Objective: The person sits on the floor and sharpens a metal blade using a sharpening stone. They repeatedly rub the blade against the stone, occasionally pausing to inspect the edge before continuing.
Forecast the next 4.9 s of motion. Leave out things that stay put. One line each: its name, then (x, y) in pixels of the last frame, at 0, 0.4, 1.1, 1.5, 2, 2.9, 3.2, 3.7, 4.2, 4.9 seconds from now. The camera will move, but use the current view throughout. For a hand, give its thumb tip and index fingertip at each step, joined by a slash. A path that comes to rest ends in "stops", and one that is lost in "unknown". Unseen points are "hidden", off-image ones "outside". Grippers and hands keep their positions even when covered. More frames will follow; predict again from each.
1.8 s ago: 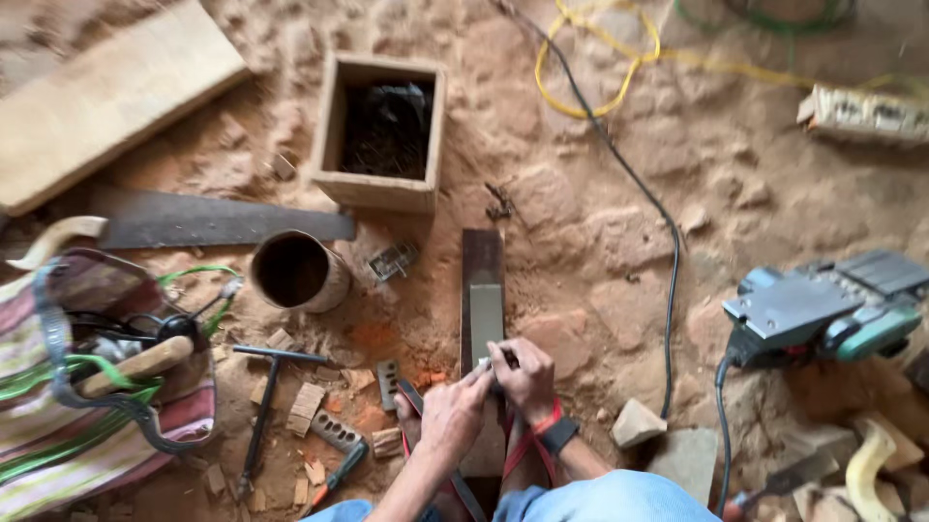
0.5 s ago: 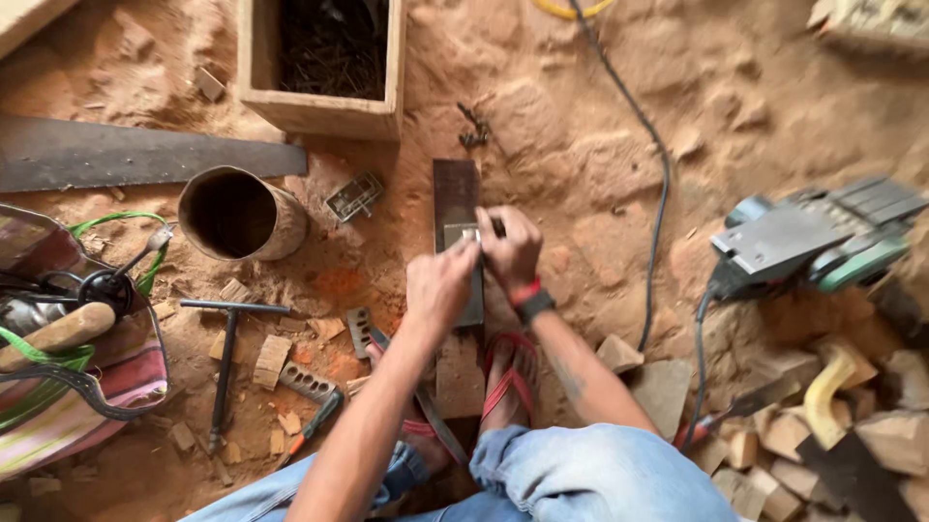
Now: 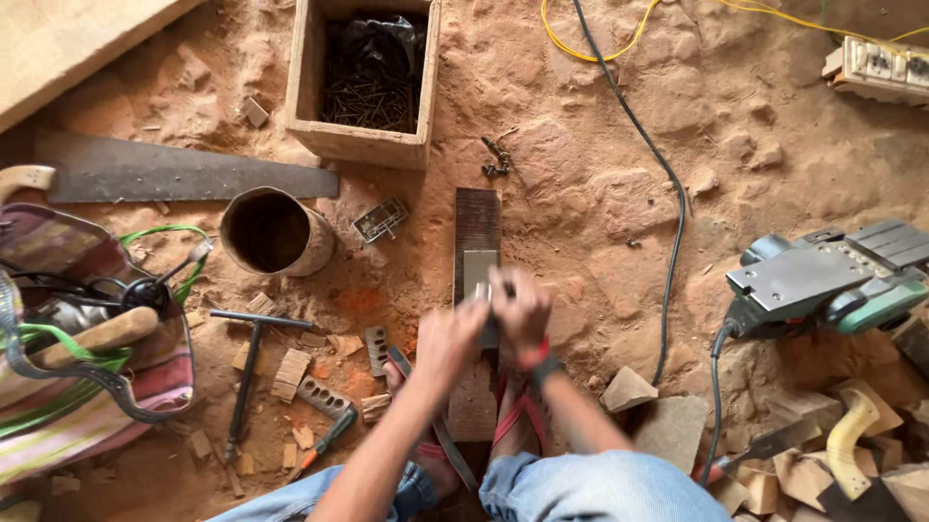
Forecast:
small metal blade: (486, 293) (482, 328) (481, 297) (481, 324) (482, 301) (480, 261) (483, 322) (479, 285) (484, 263) (480, 319)
left hand: (464, 326)/(481, 306) (474, 353)/(482, 334) (474, 320)/(481, 313) (467, 355)/(480, 328) (471, 331)/(481, 312) (474, 283)/(481, 273) (476, 348)/(485, 321) (465, 316)/(476, 294) (473, 288)/(483, 277) (466, 345)/(482, 323)
right hand: (489, 258)/(487, 258) (480, 290)/(488, 296) (479, 266)/(485, 270) (476, 293)/(484, 297) (474, 269)/(477, 273) (479, 232)/(487, 237) (478, 292)/(484, 294) (475, 261)/(482, 267) (483, 236)/(494, 245) (482, 292)/(489, 299)

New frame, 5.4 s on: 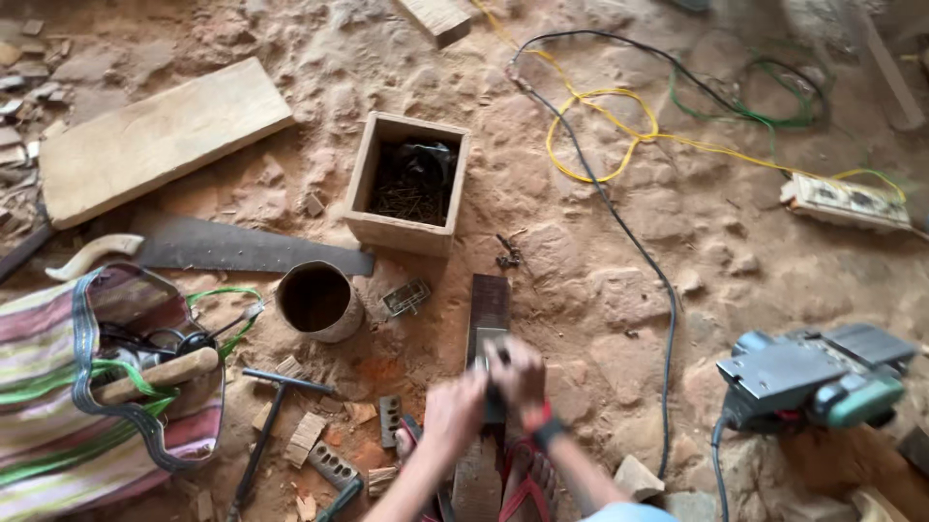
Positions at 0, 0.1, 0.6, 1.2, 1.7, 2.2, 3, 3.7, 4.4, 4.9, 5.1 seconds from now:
small metal blade: (485, 364) (484, 407) (488, 379) (486, 399) (486, 361) (486, 340) (483, 408) (485, 359) (492, 338) (491, 331) (489, 360)
left hand: (474, 395)/(484, 381) (474, 436)/(484, 414) (481, 404)/(484, 395) (486, 431)/(486, 420) (474, 388)/(483, 371) (477, 371)/(483, 362) (473, 437)/(477, 428) (472, 382)/(483, 370) (480, 360)/(487, 353) (481, 355)/(489, 346) (478, 386)/(487, 374)
right hand: (485, 341)/(493, 346) (485, 379)/(493, 385) (489, 356)/(497, 360) (488, 376)/(495, 380) (488, 340)/(497, 350) (487, 323)/(494, 329) (486, 385)/(492, 388) (489, 335)/(495, 342) (491, 315)/(498, 322) (491, 309)/(500, 318) (487, 338)/(496, 347)

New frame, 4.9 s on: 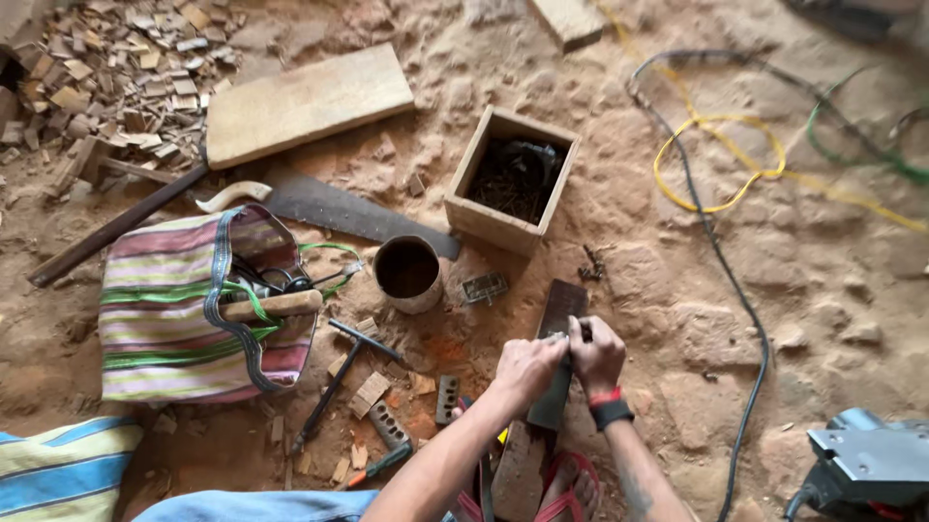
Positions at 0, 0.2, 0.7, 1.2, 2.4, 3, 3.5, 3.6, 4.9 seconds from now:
small metal blade: (566, 338) (559, 366) (561, 346) (563, 337) (559, 382) (553, 404) (563, 379) (555, 416) (577, 356)
left hand: (552, 360)/(562, 352) (543, 389)/(554, 379) (547, 358)/(552, 362) (553, 360)/(563, 349) (537, 405)/(557, 388) (530, 437)/(551, 413) (544, 405)/(562, 383) (538, 439)/(552, 421) (556, 382)/(565, 375)
right hand: (571, 316)/(578, 327) (562, 344)/(569, 355) (563, 323)/(571, 336) (569, 309)/(576, 321) (568, 353)/(572, 366) (561, 374)/(564, 383) (568, 352)/(572, 363) (558, 383)/(562, 391) (579, 325)/(585, 340)

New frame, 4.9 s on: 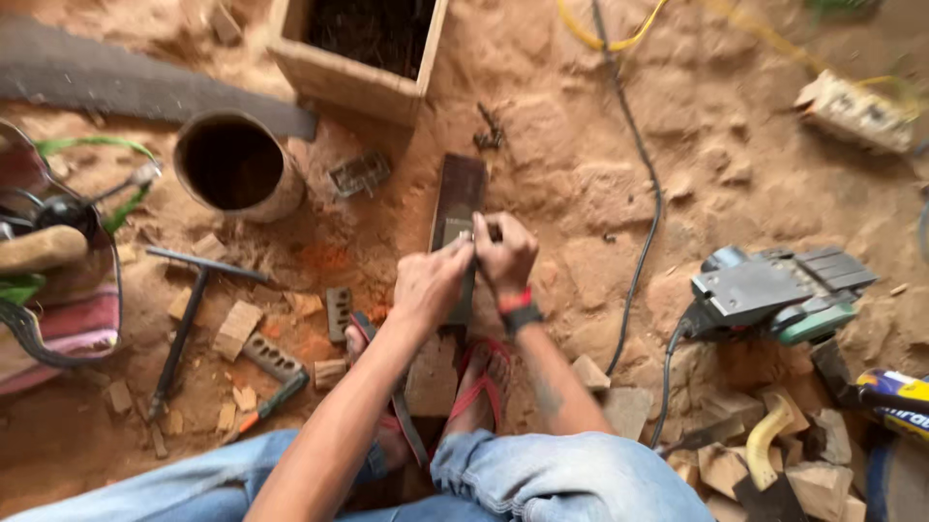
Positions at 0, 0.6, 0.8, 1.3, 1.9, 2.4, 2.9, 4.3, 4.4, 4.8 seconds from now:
small metal blade: (472, 238) (463, 220) (454, 264) (454, 237) (454, 260) (446, 309) (463, 283) (460, 220) (462, 218) (459, 232)
left hand: (453, 267)/(462, 258) (444, 252)/(453, 246) (440, 293)/(449, 279) (436, 266)/(444, 260) (440, 288)/(451, 267) (430, 342)/(439, 327) (441, 304)/(447, 279) (448, 253)/(457, 241) (449, 243)/(458, 232) (447, 266)/(453, 259)
right hand: (472, 205)/(479, 220) (460, 192)/(471, 205) (455, 234)/(462, 244) (451, 204)/(460, 218) (456, 231)/(466, 244) (447, 282)/(455, 287) (461, 250)/(467, 247) (463, 193)/(470, 200) (463, 187)/(469, 194) (462, 215)/(470, 225)

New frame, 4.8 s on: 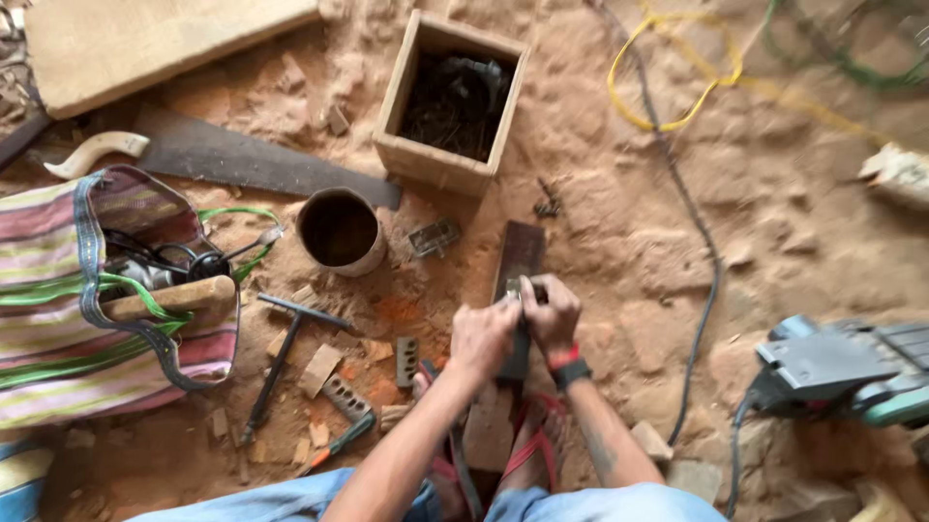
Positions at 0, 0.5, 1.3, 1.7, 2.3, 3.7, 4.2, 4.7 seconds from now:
small metal blade: (518, 293) (512, 308) (514, 288) (516, 286) (512, 273) (504, 357) (509, 335) (513, 309)
left hand: (505, 324)/(511, 318) (493, 339)/(500, 330) (495, 317)/(509, 301) (498, 311)/(509, 297) (492, 299)/(504, 288) (481, 380)/(501, 360) (482, 366)/(504, 339) (499, 333)/(511, 303)
right hand: (521, 278)/(529, 287) (520, 288)/(524, 298) (519, 272)/(526, 279) (525, 269)/(530, 278) (519, 252)/(525, 260) (511, 333)/(515, 340) (513, 312)/(516, 323) (521, 286)/(527, 293)

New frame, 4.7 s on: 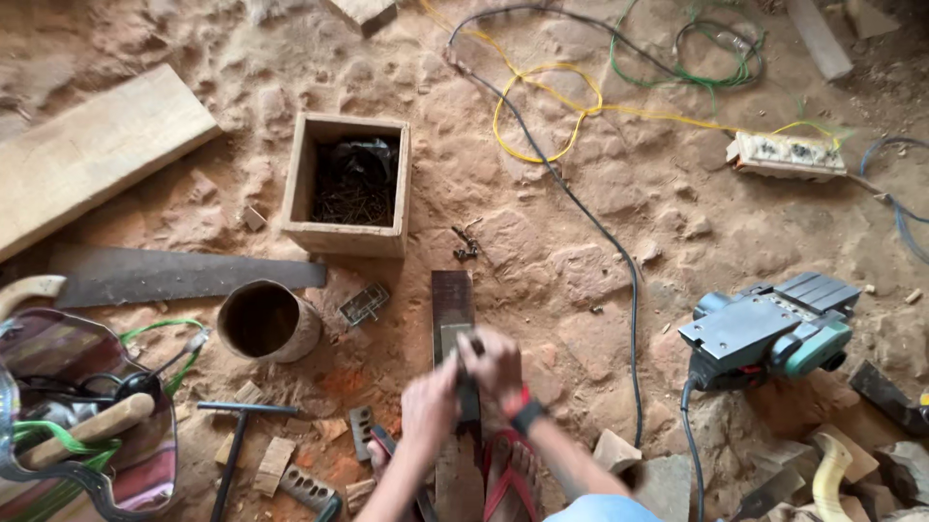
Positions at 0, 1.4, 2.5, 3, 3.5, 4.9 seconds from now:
small metal blade: (459, 355) (467, 344) (456, 339) (458, 366) (459, 395) (452, 334)
left hand: (453, 382)/(458, 349) (457, 372)/(464, 366) (450, 366)/(455, 357) (448, 400)/(456, 369) (448, 422)/(456, 404) (444, 362)/(451, 346)
right hand: (457, 332)/(466, 337) (463, 315)/(472, 323) (451, 317)/(463, 327) (455, 345)/(470, 355) (452, 375)/(462, 381) (450, 315)/(460, 325)

